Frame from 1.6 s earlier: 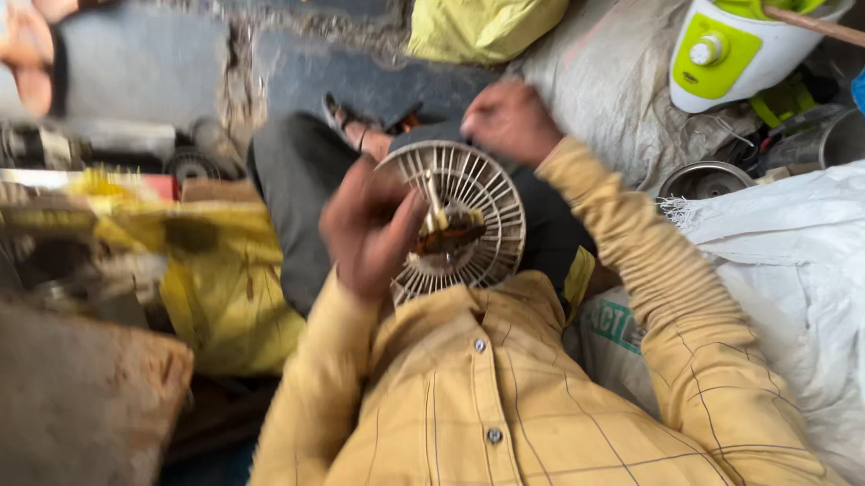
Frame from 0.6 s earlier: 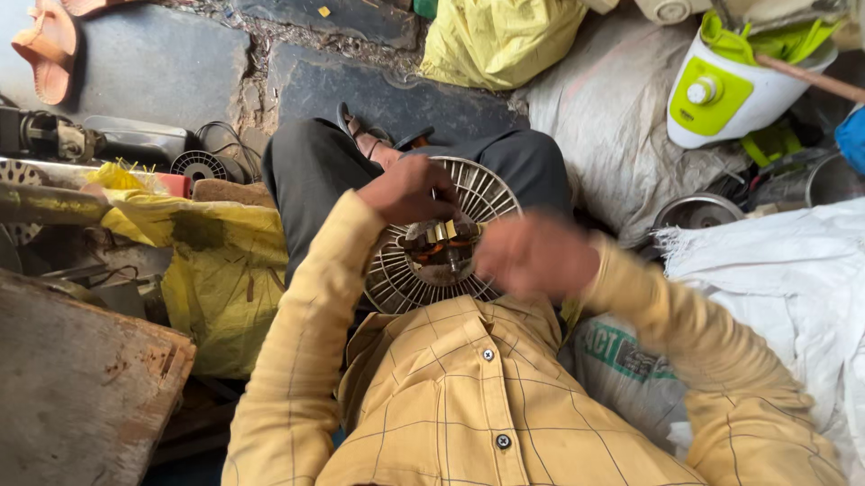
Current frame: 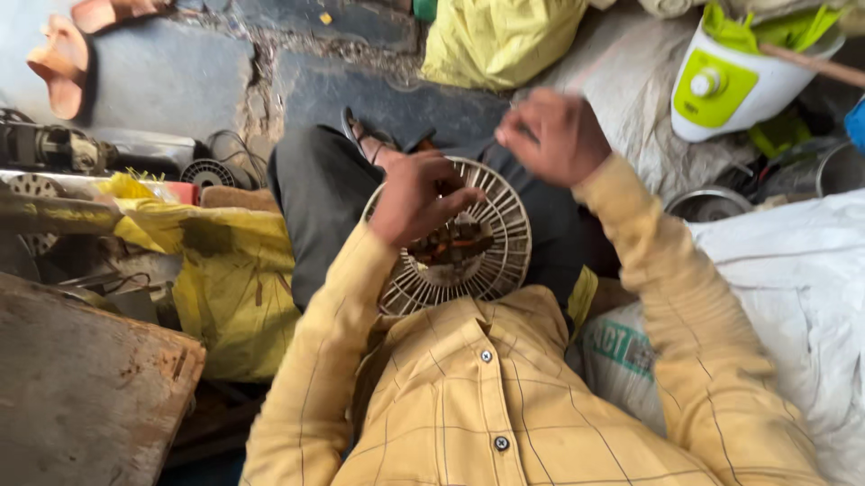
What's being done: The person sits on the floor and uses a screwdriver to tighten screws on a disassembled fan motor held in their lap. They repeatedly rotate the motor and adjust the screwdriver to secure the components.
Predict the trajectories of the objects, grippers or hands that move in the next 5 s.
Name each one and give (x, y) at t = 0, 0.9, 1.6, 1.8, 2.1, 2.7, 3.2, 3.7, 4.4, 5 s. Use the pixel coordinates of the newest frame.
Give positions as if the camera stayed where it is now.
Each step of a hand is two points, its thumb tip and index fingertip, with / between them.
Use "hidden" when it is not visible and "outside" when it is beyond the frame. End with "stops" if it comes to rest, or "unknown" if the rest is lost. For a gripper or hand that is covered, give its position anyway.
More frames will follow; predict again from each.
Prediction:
left hand: (467, 205)/(454, 198) (470, 205)/(463, 198) (469, 206)/(458, 196) (445, 220)/(450, 212) (444, 246)/(437, 242) (457, 274)/(454, 265) (459, 204)/(452, 194) (446, 200)/(432, 200) (449, 263)/(446, 259) (451, 228)/(449, 220)
right hand: (502, 139)/(514, 137) (492, 228)/(503, 228) (494, 188)/(509, 185) (482, 286)/(500, 286) (450, 163)/(457, 155) (462, 225)/(463, 220) (487, 260)/(497, 258) (471, 149)/(482, 147) (452, 172)/(452, 172) (497, 291)/(494, 281)

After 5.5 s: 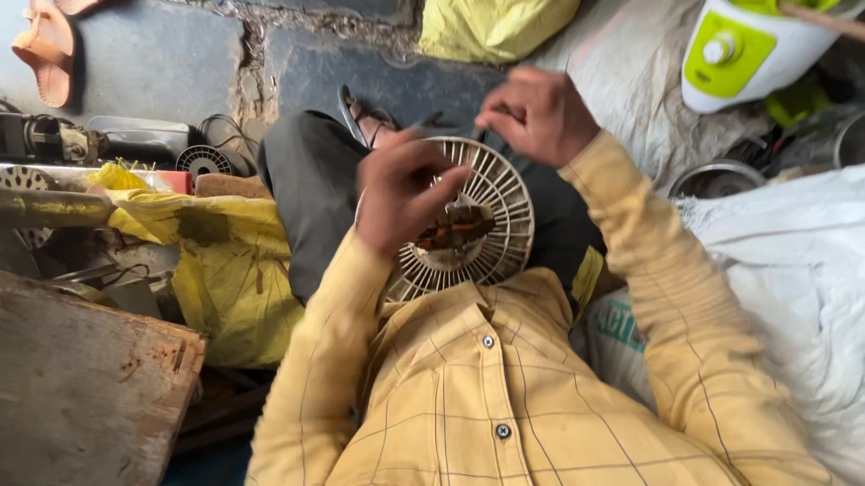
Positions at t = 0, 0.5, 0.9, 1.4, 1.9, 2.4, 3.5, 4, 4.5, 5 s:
left hand: (466, 184)/(451, 178) (464, 246)/(462, 231) (459, 185)/(444, 174) (447, 225)/(456, 208) (461, 176)/(441, 170) (445, 190)/(446, 182) (472, 167)/(458, 156) (452, 248)/(452, 238) (456, 190)/(451, 180) (436, 225)/(424, 225)
right hand: (475, 131)/(490, 128) (486, 245)/(491, 243) (495, 111)/(499, 109) (494, 263)/(492, 255) (508, 115)/(511, 117) (494, 225)/(494, 215) (526, 85)/(529, 83) (463, 143)/(465, 137) (491, 230)/(491, 225) (453, 150)/(462, 148)

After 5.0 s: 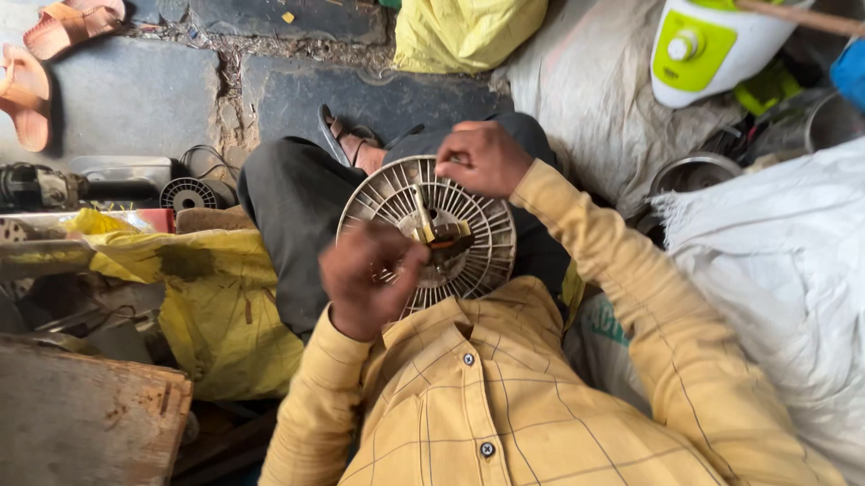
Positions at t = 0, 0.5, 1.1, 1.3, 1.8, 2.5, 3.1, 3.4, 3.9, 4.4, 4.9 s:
left hand: (419, 242)/(407, 242) (438, 225)/(436, 221) (445, 195)/(437, 187) (423, 215)/(423, 204) (442, 198)/(431, 192) (413, 215)/(408, 209) (430, 208)/(434, 201) (423, 229)/(437, 216) (443, 204)/(431, 197) (448, 264)/(445, 256) (457, 199)/(445, 190)
right hand: (432, 165)/(441, 161) (492, 271)/(478, 264) (474, 210)/(485, 205) (469, 286)/(476, 281) (464, 158)/(475, 154) (470, 176)/(473, 169) (475, 241)/(477, 234) (476, 298)/(474, 301) (467, 150)/(480, 148) (449, 233)/(449, 226) (469, 172)/(488, 166)

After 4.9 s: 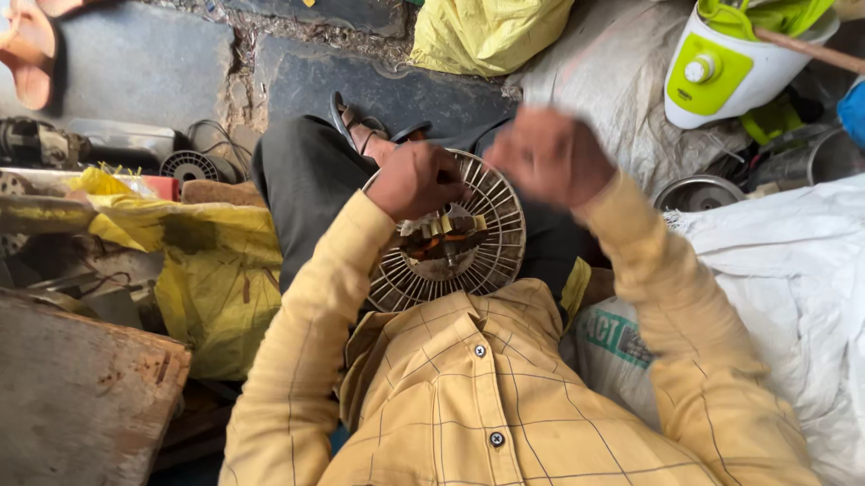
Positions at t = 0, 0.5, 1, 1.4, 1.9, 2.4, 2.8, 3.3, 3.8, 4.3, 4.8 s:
left hand: (467, 196)/(455, 187) (443, 257)/(438, 253) (443, 203)/(443, 196) (444, 259)/(438, 251) (447, 196)/(443, 188) (422, 224)/(416, 223) (446, 196)/(445, 191) (442, 199)/(431, 197) (452, 257)/(457, 247) (460, 192)/(454, 184) (440, 260)/(440, 254)
right hand: (483, 171)/(502, 166) (441, 184)/(445, 177) (475, 274)/(491, 265) (443, 186)/(451, 183) (482, 241)/(483, 237) (446, 154)/(455, 149) (482, 286)/(486, 278) (475, 129)/(483, 126) (471, 231)/(473, 225) (489, 207)/(509, 210) (443, 178)/(448, 173)

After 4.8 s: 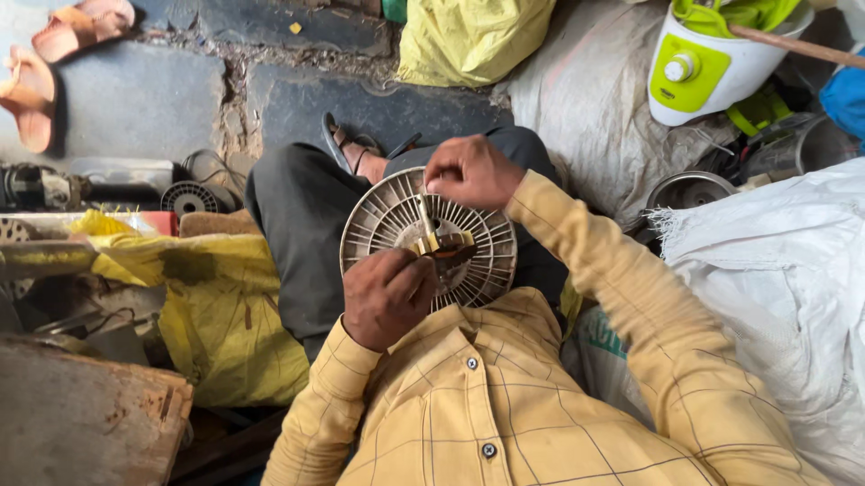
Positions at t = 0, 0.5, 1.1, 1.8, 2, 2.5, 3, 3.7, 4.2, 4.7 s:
left hand: (434, 275)/(434, 269) (438, 226)/(438, 218) (450, 212)/(437, 201) (428, 230)/(414, 229) (448, 216)/(443, 208) (428, 265)/(420, 262) (430, 217)/(425, 206) (449, 204)/(434, 198) (443, 280)/(441, 273) (443, 210)/(438, 200)
right hand: (434, 193)/(438, 188) (467, 300)/(467, 292) (480, 169)/(495, 168) (453, 157)/(464, 153) (475, 218)/(492, 215) (429, 168)/(435, 164) (474, 285)/(489, 284) (471, 148)/(493, 150) (437, 216)/(438, 212) (482, 223)/(497, 213)

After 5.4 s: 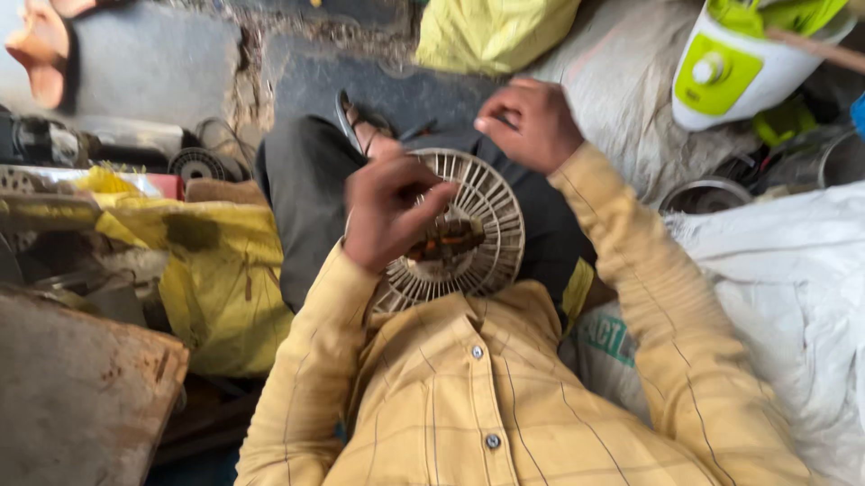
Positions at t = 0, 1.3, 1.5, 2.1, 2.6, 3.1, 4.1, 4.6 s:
left hand: (451, 204)/(437, 198) (436, 268)/(440, 255) (435, 258)/(429, 235) (434, 258)/(433, 249) (453, 202)/(452, 192) (428, 231)/(420, 233) (461, 193)/(454, 184) (442, 254)/(434, 250)
right hand: (484, 130)/(493, 129) (444, 215)/(451, 213) (444, 211)/(443, 200) (439, 192)/(441, 183) (486, 249)/(487, 248) (463, 147)/(468, 141) (489, 171)/(506, 172) (443, 172)/(448, 169)

